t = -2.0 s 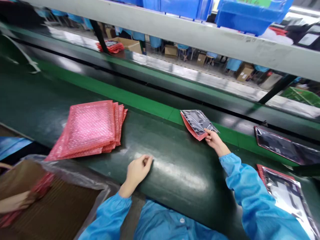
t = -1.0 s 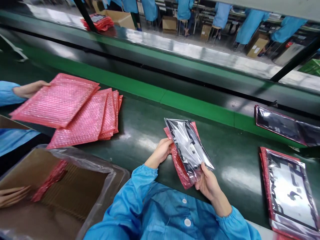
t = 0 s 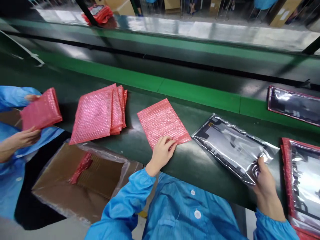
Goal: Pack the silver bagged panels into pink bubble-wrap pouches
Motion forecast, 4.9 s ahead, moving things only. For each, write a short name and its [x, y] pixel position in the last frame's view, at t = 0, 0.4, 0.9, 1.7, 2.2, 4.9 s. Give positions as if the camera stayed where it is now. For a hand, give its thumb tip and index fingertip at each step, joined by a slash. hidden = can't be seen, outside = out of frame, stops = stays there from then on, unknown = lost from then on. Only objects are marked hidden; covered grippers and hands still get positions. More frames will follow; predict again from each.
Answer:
silver bagged panel: [221, 161] [213, 168] [211, 163] [216, 147] [205, 154] hidden
pink bubble-wrap pouch: [162, 125] [156, 132] [157, 133] [166, 130] [164, 125] [144, 119]
left hand: [178, 145]/[177, 144] [175, 138]/[176, 142] [178, 140]/[178, 142] [177, 160]/[178, 166] [180, 148]/[179, 145] [135, 147]/[130, 156]

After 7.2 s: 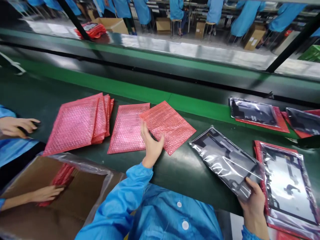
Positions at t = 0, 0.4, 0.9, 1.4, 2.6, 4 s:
silver bagged panel: [227, 162] [223, 166] [207, 174] [207, 159] [173, 190] hidden
pink bubble-wrap pouch: [169, 127] [167, 125] [165, 125] [165, 127] [179, 134] [159, 187]
left hand: [166, 134]/[157, 123] [177, 140]/[178, 143] [174, 141]/[176, 142] [168, 153]/[168, 156] [169, 156]/[168, 153] [113, 206]/[82, 236]
right hand: [244, 175]/[244, 175] [239, 172]/[238, 168] [227, 174]/[227, 173] [223, 156]/[225, 159] [203, 159]/[200, 158] [206, 195]/[223, 225]

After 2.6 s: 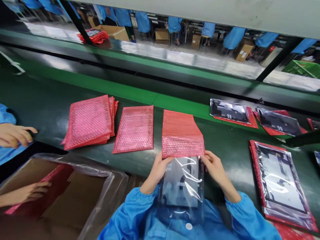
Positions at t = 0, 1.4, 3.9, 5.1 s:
silver bagged panel: [182, 183] [171, 187] hidden hidden
pink bubble-wrap pouch: [182, 135] [166, 183] [137, 130] [137, 130]
silver bagged panel: [229, 111] [229, 111] [206, 157] [214, 179]
pink bubble-wrap pouch: [250, 119] [250, 119] [165, 149] [173, 130]
left hand: [173, 156]/[171, 153] [131, 194]/[103, 223] [158, 132]/[160, 136] [178, 145]/[179, 146]
right hand: [204, 158]/[201, 158] [216, 178]/[230, 208] [225, 167]/[218, 170] [239, 179]/[235, 182]

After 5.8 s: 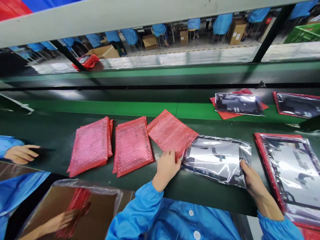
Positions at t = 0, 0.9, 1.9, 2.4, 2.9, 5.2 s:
silver bagged panel: [218, 159] [215, 157] [194, 222] [178, 229] [147, 194] hidden
pink bubble-wrap pouch: [171, 133] [174, 138] [190, 168] [177, 208] [136, 214] [133, 142]
pink bubble-wrap pouch: [230, 114] [230, 114] [230, 114] [230, 114] [230, 114] [177, 136]
left hand: [176, 157]/[174, 156] [188, 163]/[189, 161] [169, 194]/[176, 200] [151, 227]/outside [100, 220]/outside [168, 130]/[169, 132]
right hand: [238, 160]/[232, 163] [232, 166]/[226, 165] [217, 201]/[219, 210] [230, 222]/[248, 237] [194, 171]/[214, 192] unknown

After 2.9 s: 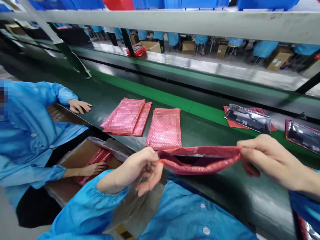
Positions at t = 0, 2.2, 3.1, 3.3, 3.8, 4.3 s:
pink bubble-wrap pouch: [199, 167] [165, 125] stops
silver bagged panel: [249, 119] hidden [247, 198] [245, 188] [237, 170] [242, 176]
pink bubble-wrap pouch: [237, 125] [200, 134] [203, 133] [203, 132] [198, 133] [200, 139]
left hand: [161, 164]/[146, 201] [195, 126]/[193, 129] [211, 147]/[211, 151] [206, 156]/[210, 154] [198, 160]/[197, 164] [205, 169]/[203, 174]

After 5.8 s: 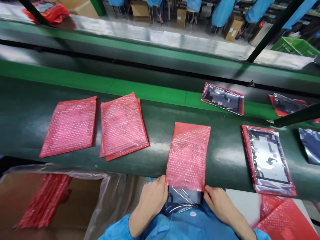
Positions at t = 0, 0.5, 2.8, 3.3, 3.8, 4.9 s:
silver bagged panel: [184, 197] [196, 186] hidden hidden hidden hidden
pink bubble-wrap pouch: [189, 156] [190, 177] [118, 126] stops
silver bagged panel: [222, 99] [222, 99] hidden [189, 121] [227, 158] [211, 154]
pink bubble-wrap pouch: [242, 106] [242, 106] hidden [179, 120] [180, 122] [173, 119]
left hand: [165, 181]/[166, 185] [152, 176]/[128, 201] [150, 155]/[141, 169] [180, 121]/[178, 118] [172, 120]/[164, 112] [174, 145]/[174, 148]
right hand: [205, 189]/[206, 199] [227, 183]/[244, 196] unknown

